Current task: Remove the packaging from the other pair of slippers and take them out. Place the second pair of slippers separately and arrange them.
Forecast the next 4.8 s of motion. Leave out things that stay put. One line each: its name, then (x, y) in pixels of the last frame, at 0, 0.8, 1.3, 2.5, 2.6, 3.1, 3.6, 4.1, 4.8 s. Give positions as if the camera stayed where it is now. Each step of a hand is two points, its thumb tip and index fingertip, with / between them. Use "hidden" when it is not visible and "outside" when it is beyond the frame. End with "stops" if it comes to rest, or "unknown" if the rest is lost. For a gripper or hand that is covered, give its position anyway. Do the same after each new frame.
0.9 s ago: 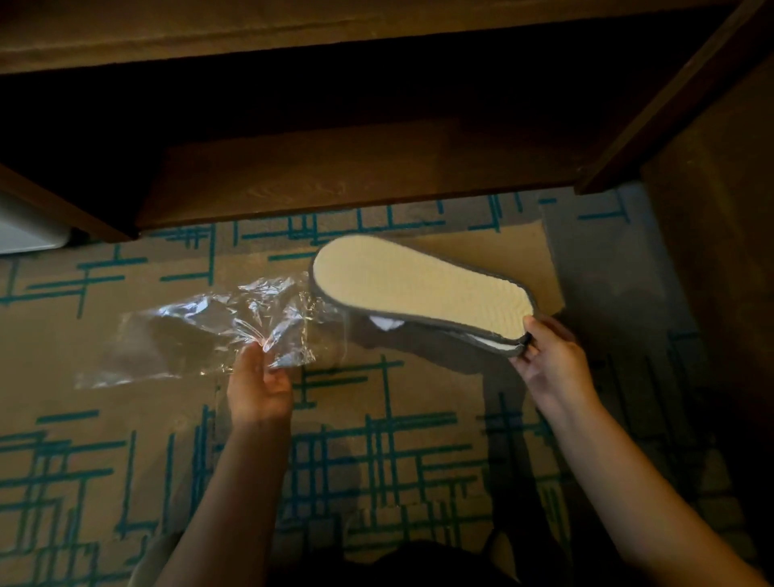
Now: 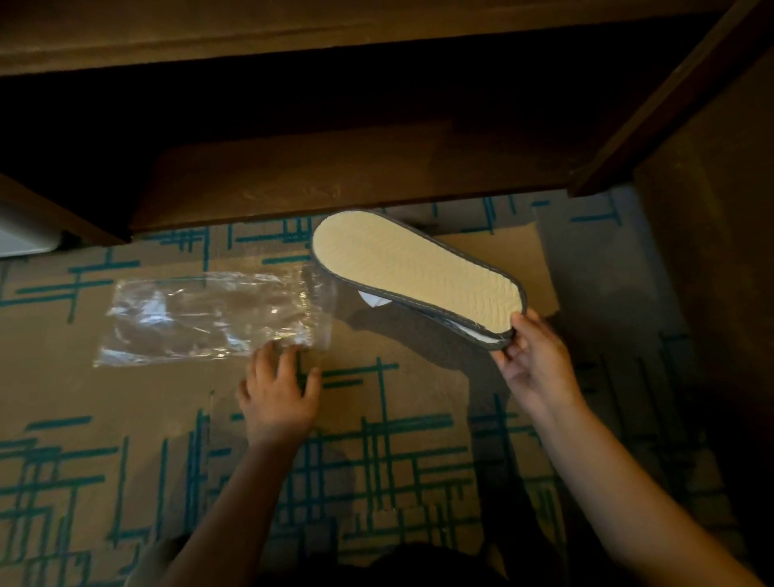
white slipper with gray trim: (417, 274) (402, 317) (422, 313) (397, 310) (401, 371) (471, 427) (474, 425) (480, 406) (476, 416)
white slipper with gray trim: (429, 317) (409, 350) (427, 325) (499, 308) (490, 292) (467, 308) (425, 292) (449, 322) (444, 329)
left hand: (316, 369)/(295, 342) (335, 382)/(329, 328) (358, 367)/(358, 345) (335, 359)/(339, 347) (351, 373)/(359, 362) (360, 339)/(376, 341) (343, 313)/(346, 300) (374, 317)/(374, 289) (338, 349)/(413, 339)
right hand: (505, 317)/(514, 307) (502, 303)/(488, 294) (505, 289)/(476, 296) (499, 342)/(498, 339) (491, 330)/(490, 322) (462, 347)/(461, 329) (394, 460)/(392, 410) (419, 464)/(408, 400) (339, 465)/(411, 426)

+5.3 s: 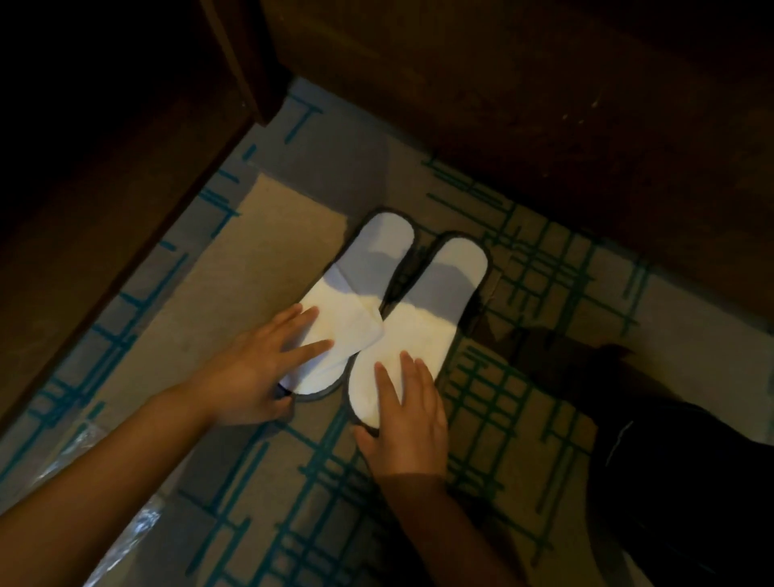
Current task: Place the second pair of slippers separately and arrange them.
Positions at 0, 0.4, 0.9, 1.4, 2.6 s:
white slipper with gray trim: (418, 329) (425, 316) (433, 300) (440, 287) (441, 282)
white slipper with gray trim: (346, 305) (355, 294) (365, 265) (373, 252) (372, 251)
left hand: (293, 404)/(331, 332) (299, 391)/(328, 331) (323, 355)/(344, 300) (332, 339)/(350, 284) (329, 338)/(349, 287)
right hand: (344, 457)/(376, 383) (365, 459)/(384, 386) (382, 419)/(396, 355) (383, 373)/(401, 316) (388, 369)/(404, 315)

